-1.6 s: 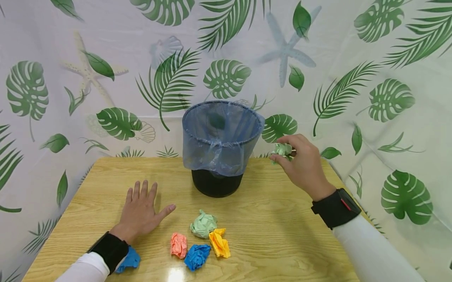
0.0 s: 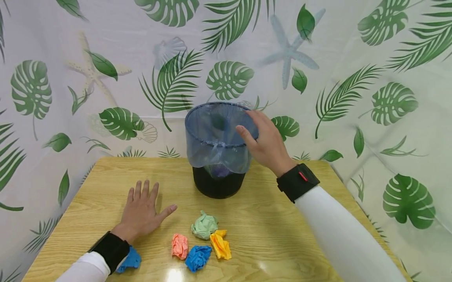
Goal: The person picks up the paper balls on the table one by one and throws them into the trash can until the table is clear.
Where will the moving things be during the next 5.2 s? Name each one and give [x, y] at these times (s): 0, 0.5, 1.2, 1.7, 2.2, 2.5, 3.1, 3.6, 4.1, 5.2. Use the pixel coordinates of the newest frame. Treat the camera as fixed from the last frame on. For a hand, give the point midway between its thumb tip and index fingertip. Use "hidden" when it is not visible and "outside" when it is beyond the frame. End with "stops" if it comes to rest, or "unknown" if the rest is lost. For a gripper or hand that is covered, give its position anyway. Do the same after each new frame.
pink paper ball: [179, 246] [179, 246] [179, 246] [179, 246] [179, 246] [179, 246] [180, 247] [178, 225] [172, 179] [202, 120]
right hand: [249, 122] [266, 153] [276, 187] [281, 196] [280, 198] unknown

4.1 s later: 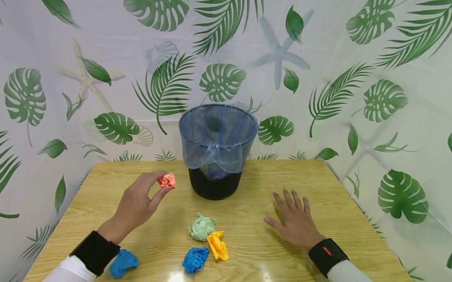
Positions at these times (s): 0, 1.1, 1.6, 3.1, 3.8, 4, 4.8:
pink paper ball: [167, 181] [195, 122] hidden [210, 170] stops
left hand: [181, 178] [204, 124] [219, 130] [181, 175] [177, 192] [177, 194] unknown

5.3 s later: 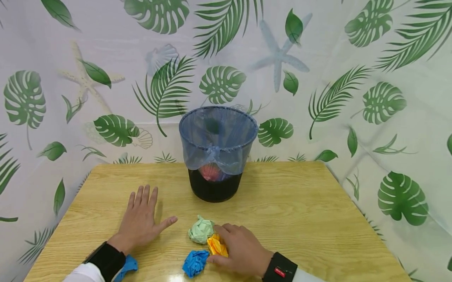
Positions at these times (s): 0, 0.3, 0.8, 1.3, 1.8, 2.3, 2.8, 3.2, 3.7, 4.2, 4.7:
yellow paper ball: [217, 246] [216, 245] [227, 224] [242, 184] [249, 144] [234, 126] [230, 130] [227, 175] stops
right hand: [219, 234] [221, 236] [231, 217] [247, 181] [255, 143] [241, 123] [233, 124] [236, 124] [249, 133] [261, 156] [268, 181]

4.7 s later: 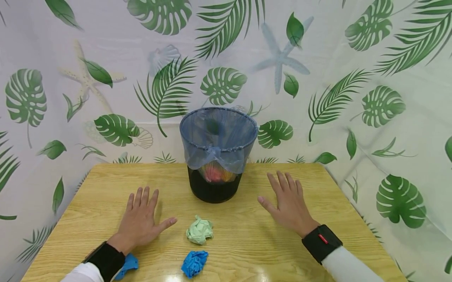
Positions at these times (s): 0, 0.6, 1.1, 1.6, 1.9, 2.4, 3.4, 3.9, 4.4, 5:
blue paper ball: [128, 266] [128, 266] [128, 266] [128, 266] [132, 262] [131, 259] [161, 186] [171, 144] [190, 126] [208, 131]
right hand: [268, 182] [273, 198] [271, 200] unknown

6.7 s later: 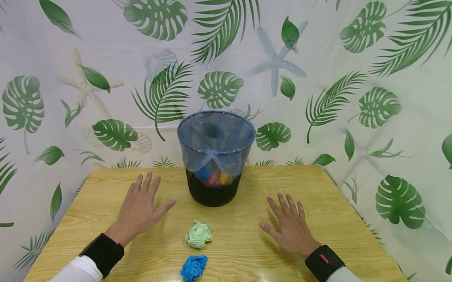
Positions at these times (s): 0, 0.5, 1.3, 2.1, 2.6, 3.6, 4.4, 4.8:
light green paper ball: [199, 234] [199, 234] [199, 234] [199, 234] [199, 237] [219, 201] [238, 153] [233, 134]
left hand: [178, 185] [171, 195] unknown

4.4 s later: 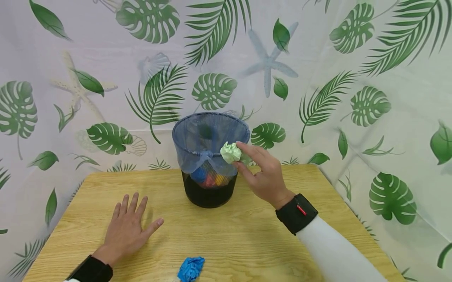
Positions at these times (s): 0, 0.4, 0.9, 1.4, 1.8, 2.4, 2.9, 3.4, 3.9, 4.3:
light green paper ball: [232, 153] [226, 134] [221, 135] hidden hidden hidden hidden hidden hidden hidden
right hand: [242, 153] [235, 136] [228, 133] [234, 135] [245, 150] [250, 181] [253, 195] [258, 203] stops

